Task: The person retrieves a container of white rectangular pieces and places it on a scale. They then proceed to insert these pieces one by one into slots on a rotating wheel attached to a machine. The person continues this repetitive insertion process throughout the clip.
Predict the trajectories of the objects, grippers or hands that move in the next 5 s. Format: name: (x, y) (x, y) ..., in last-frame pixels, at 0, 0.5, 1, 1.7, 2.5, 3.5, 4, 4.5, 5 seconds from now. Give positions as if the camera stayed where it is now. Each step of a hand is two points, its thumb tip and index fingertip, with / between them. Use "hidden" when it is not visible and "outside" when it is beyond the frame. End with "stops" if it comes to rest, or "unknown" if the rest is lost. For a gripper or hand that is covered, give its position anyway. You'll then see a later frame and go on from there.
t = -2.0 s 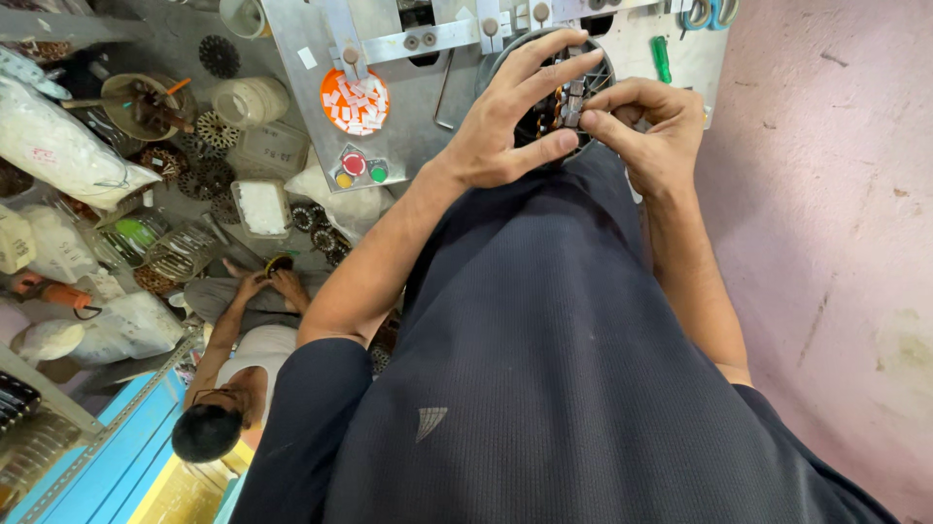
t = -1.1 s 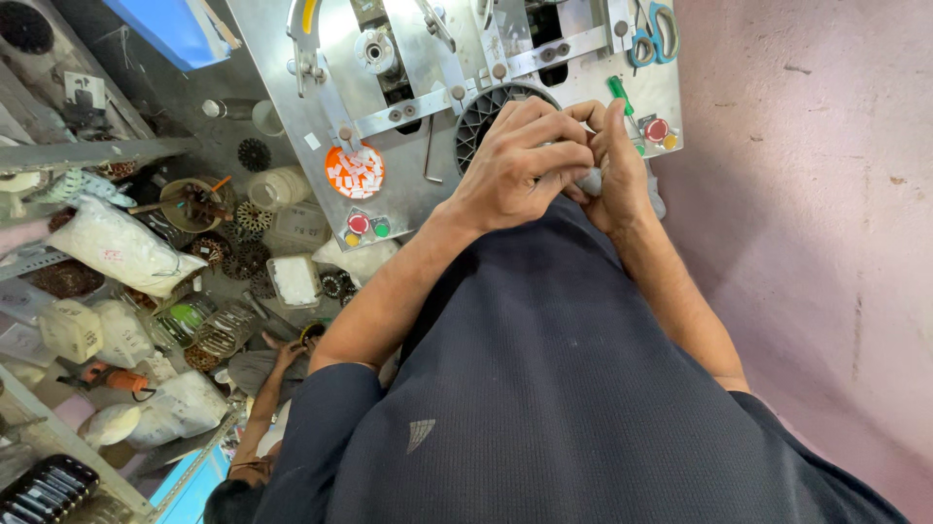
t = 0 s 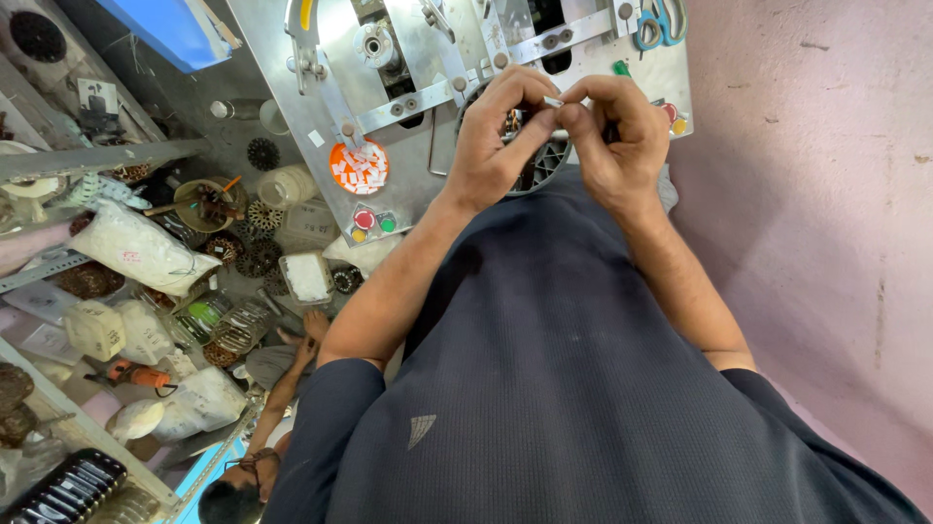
copper-wound stator wheel with shaft: (520, 131) (520, 131) (520, 131) (534, 144) (528, 139) (523, 148) (520, 143) (518, 136) (518, 136)
small white rectangular piece: (553, 102) (568, 115) (559, 128) (553, 127) (533, 139) (538, 145) hidden hidden hidden
left hand: (554, 115)/(551, 108) (565, 117)/(559, 105) (548, 134)/(551, 130) (550, 195)/(546, 116) (553, 185)/(524, 95) (554, 194)/(530, 103) (578, 171)/(586, 148) (556, 133)/(557, 108) (560, 156)/(556, 142)
right hand: (564, 103)/(575, 95) (575, 117)/(586, 112) (562, 135)/(570, 111) (559, 132)/(563, 113) (543, 141)/(543, 133) (542, 147)/(546, 136) (632, 85)/(568, 89) (567, 154)/(574, 142) (572, 141)/(585, 130)

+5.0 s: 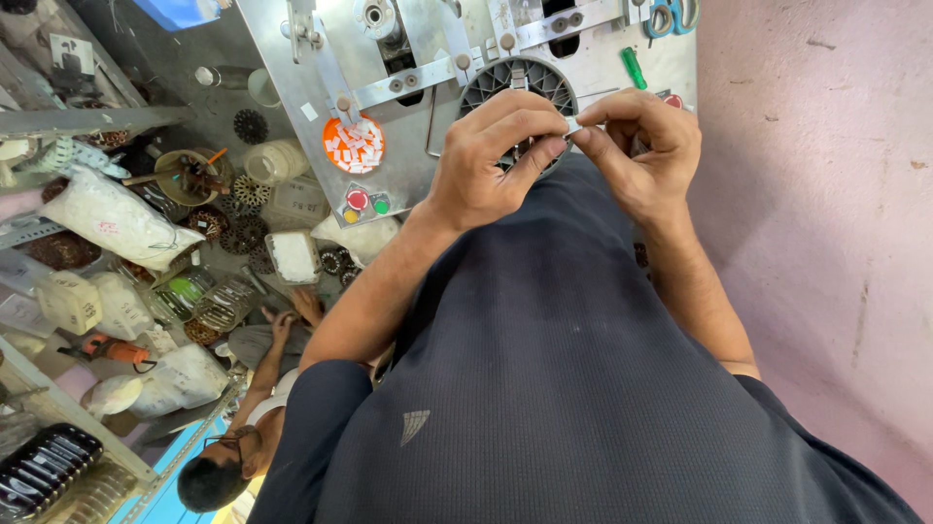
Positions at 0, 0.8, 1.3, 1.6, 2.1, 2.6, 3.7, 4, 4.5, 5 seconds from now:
copper-wound stator wheel with shaft: (519, 116) (519, 116) (519, 116) (519, 116) (526, 122) (523, 126) (522, 131) stops
small white rectangular piece: (571, 125) (574, 132) (562, 154) (551, 143) (543, 114) (535, 125) (537, 135) (541, 132) hidden hidden
left hand: (562, 142)/(559, 127) (566, 136)/(564, 121) (555, 155)/(548, 151) (546, 170)/(550, 146) (549, 169)/(520, 58) (553, 170)/(530, 63) (546, 177)/(537, 67) (548, 174)/(535, 65) (576, 178)/(599, 136) (547, 136)/(541, 124)
right hand: (574, 126)/(589, 115) (590, 126)/(594, 123) (566, 150)/(574, 147) (560, 148)/(559, 127) (550, 120)/(553, 100) (545, 127)/(544, 114) (541, 138)/(545, 123) (546, 138)/(546, 122) (654, 67)/(575, 83) (583, 121)/(592, 98)

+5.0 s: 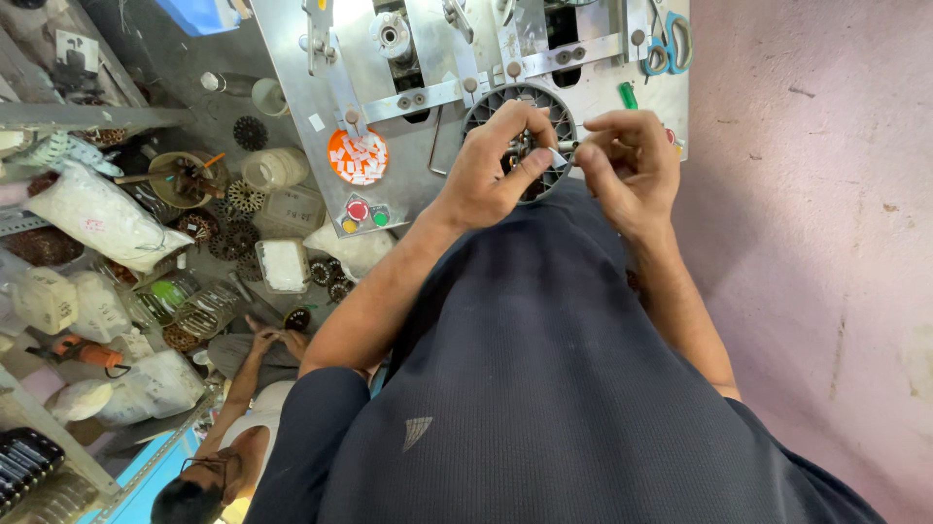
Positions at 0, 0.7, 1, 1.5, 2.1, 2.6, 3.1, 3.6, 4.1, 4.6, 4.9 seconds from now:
copper-wound stator wheel with shaft: (523, 147) (523, 147) (523, 147) (523, 147) (557, 149) (542, 151) (544, 141) (560, 132) (569, 131) (571, 130) (565, 135)
small white rectangular piece: (555, 157) (566, 146) (575, 144) (562, 145) (606, 135) (548, 153) (549, 143) (570, 145) stops
left hand: (550, 153)/(545, 142) (566, 147)/(562, 130) (567, 158)/(565, 142) (548, 158)/(553, 147) (560, 199)/(599, 95) (557, 188)/(556, 92) (550, 186)/(560, 91) (564, 188)/(572, 83) (576, 186)/(581, 84) stops
right hand: (583, 142)/(592, 122) (575, 147)/(584, 140) (577, 150)/(584, 151) (561, 149)/(567, 136) (606, 139)/(611, 122) (559, 155)/(561, 145) (552, 145)/(558, 132) (560, 55)/outside (547, 21)/outside (548, 7)/outside (543, 4)/outside

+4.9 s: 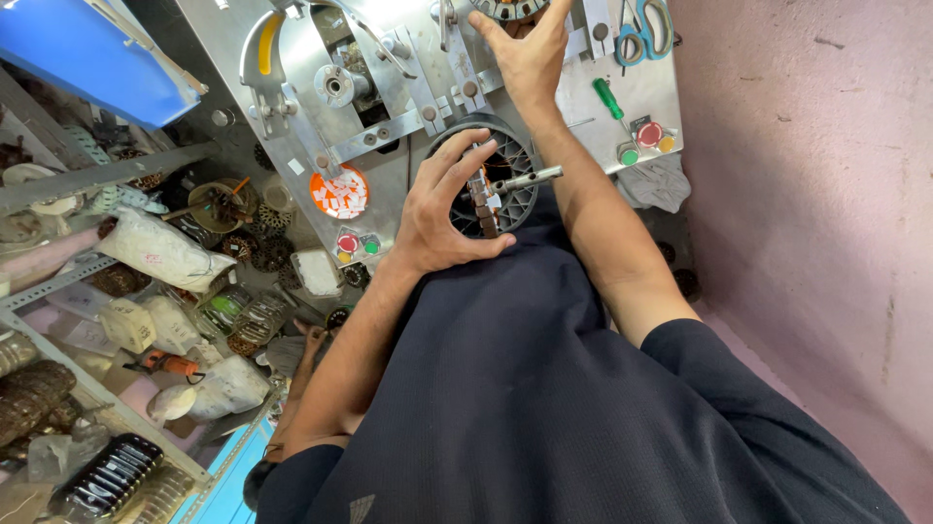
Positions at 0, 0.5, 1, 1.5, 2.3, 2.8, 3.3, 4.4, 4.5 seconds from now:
copper-wound stator wheel with shaft: (481, 194) (474, 201) (473, 212) (466, 215) (453, 223) (453, 223) (453, 223) (476, 203) (479, 202)
stator wheel with orange coils: (513, 3) hidden hidden hidden (456, 59) (456, 59) (456, 59) hidden hidden
left hand: (508, 237)/(489, 143) (503, 238)/(479, 147) (502, 242)/(480, 155) (532, 249)/(532, 214) (493, 215)/(494, 197) (490, 231)/(486, 224) (486, 243)/(481, 247) (508, 238)/(465, 151) (505, 237)/(468, 146)
right hand: (478, 19)/outside (511, 199)/(508, 184) (497, 204)/(493, 196) (582, 140)/(512, 156) (510, 221)/(499, 223) (523, 214)/(527, 208) (509, 227)/(503, 215) (505, 208)/(495, 204) (505, 206)/(497, 201)

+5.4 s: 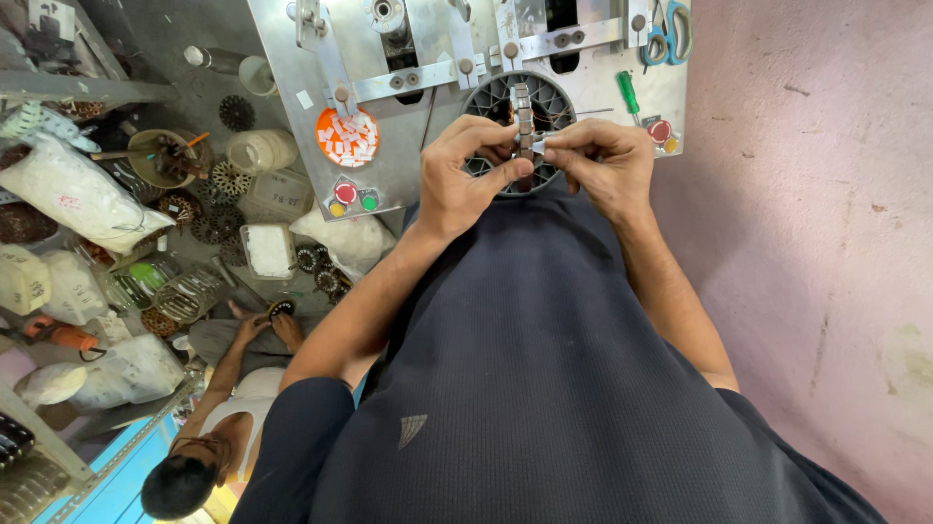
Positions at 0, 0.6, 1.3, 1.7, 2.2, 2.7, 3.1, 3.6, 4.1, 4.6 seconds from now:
stack of white insulation pieces: hidden hidden hidden hidden hidden (589, 170) (598, 168) (609, 166) (605, 174) hidden
small white rectangular piece: hidden hidden hidden hidden hidden hidden hidden hidden (592, 162) (587, 128)
left hand: (528, 165)/(515, 128) (514, 155)/(516, 140) (509, 160)/(512, 150) (511, 156)/(512, 146) (510, 156)/(511, 144) (582, 184)/(599, 152) (598, 173)/(608, 160) (612, 184)/(615, 179) (605, 173)/(569, 165) (579, 134)/(579, 118)
right hand: (548, 149)/(552, 141) (543, 152)/(543, 138) (541, 158)/(539, 146) (541, 157)/(545, 147) (542, 151)/(547, 150) (638, 80)/(574, 109) (661, 69)/(583, 98) (650, 74)/(583, 114) (619, 104)/(585, 141) (613, 132)/(604, 139)

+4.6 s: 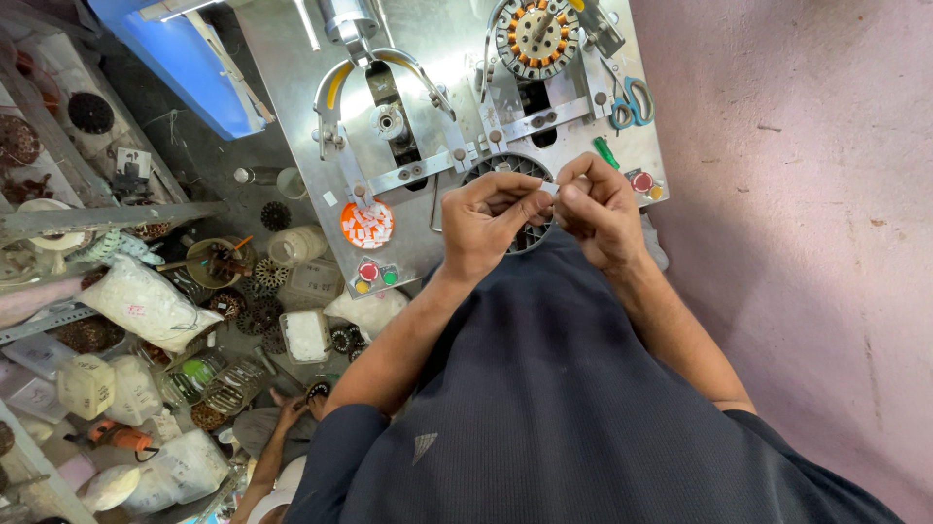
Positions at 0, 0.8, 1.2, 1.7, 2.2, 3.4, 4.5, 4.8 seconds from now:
small white rectangular piece: (550, 189) (547, 200) (539, 207) (547, 194) (523, 206) (516, 210) stops
left hand: (543, 194)/(541, 182) (537, 210)/(537, 199) (532, 211)/(530, 209) (534, 253)/(523, 167) (537, 245)/(506, 161) (507, 218)/(502, 205) (490, 206)/(495, 203) (495, 202)/(493, 204)
right hand: (572, 189)/(568, 195) (553, 209)/(558, 200) (545, 210)/(544, 191) (555, 202)/(555, 184) (531, 209)/(533, 198) (526, 207)/(528, 201) (525, 207)/(530, 206) (526, 208)/(530, 209)

